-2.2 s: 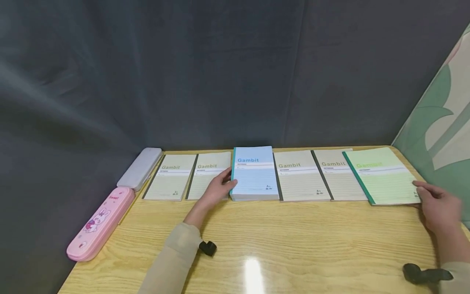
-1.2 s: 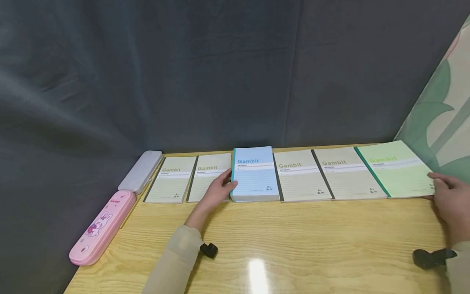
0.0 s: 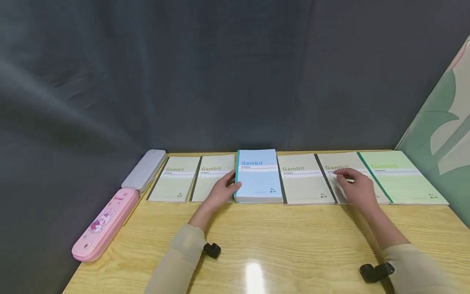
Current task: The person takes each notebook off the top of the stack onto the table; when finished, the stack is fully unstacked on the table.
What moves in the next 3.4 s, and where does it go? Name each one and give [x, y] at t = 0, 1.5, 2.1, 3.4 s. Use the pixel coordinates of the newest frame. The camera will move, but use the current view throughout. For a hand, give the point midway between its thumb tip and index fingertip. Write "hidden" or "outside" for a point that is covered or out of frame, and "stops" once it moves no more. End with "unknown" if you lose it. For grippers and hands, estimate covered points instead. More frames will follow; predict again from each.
blue Gambit notebook: [258, 172] [261, 172] [269, 177] [341, 202]
right hand: [343, 174] [285, 179] [296, 181] [375, 208]

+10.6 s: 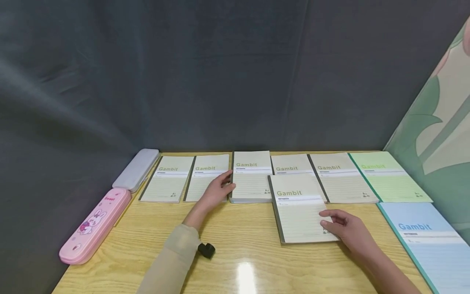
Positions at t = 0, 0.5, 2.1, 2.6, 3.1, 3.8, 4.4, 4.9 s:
beige Gambit notebook: [303, 207] [324, 223] hidden [370, 245] stops
right hand: [324, 217] [349, 233] unknown

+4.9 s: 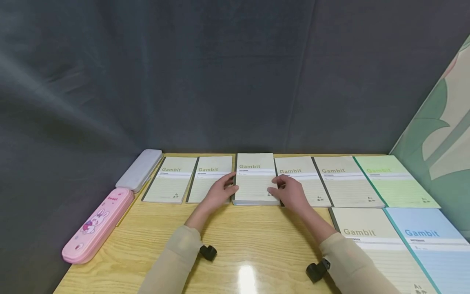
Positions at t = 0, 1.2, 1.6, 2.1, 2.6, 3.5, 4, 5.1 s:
beige Gambit notebook: [256, 176] [265, 182] [273, 192] [286, 210] [302, 231] [317, 248] stops
right hand: [276, 186] [286, 192] [294, 203] [308, 222] [329, 247] [342, 265] [345, 268] [303, 212]

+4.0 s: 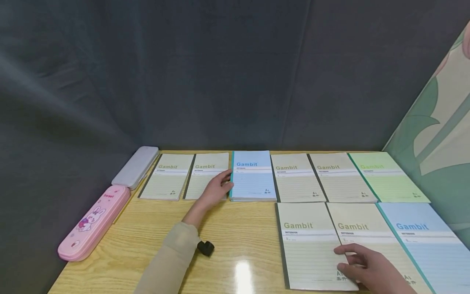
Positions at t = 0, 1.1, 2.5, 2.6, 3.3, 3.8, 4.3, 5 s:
blue Gambit notebook: [253, 174] [253, 174] [253, 174] [253, 174] [250, 175] [246, 178] [244, 191] [248, 218]
left hand: [237, 175] [239, 177] [241, 179] [241, 179] [237, 180] [235, 185] [232, 198] [236, 228]
right hand: [339, 261] [299, 208] [277, 175] stops

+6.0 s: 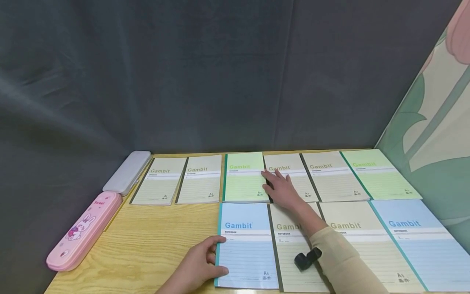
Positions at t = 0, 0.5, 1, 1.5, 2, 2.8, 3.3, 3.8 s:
green Gambit notebook: [245, 176] [245, 176] [245, 176] [245, 176] [245, 176] [240, 174] [237, 176] [226, 186]
left hand: [233, 256] [231, 244] [222, 208] [226, 188] [233, 182] [231, 182] [225, 184] [214, 191]

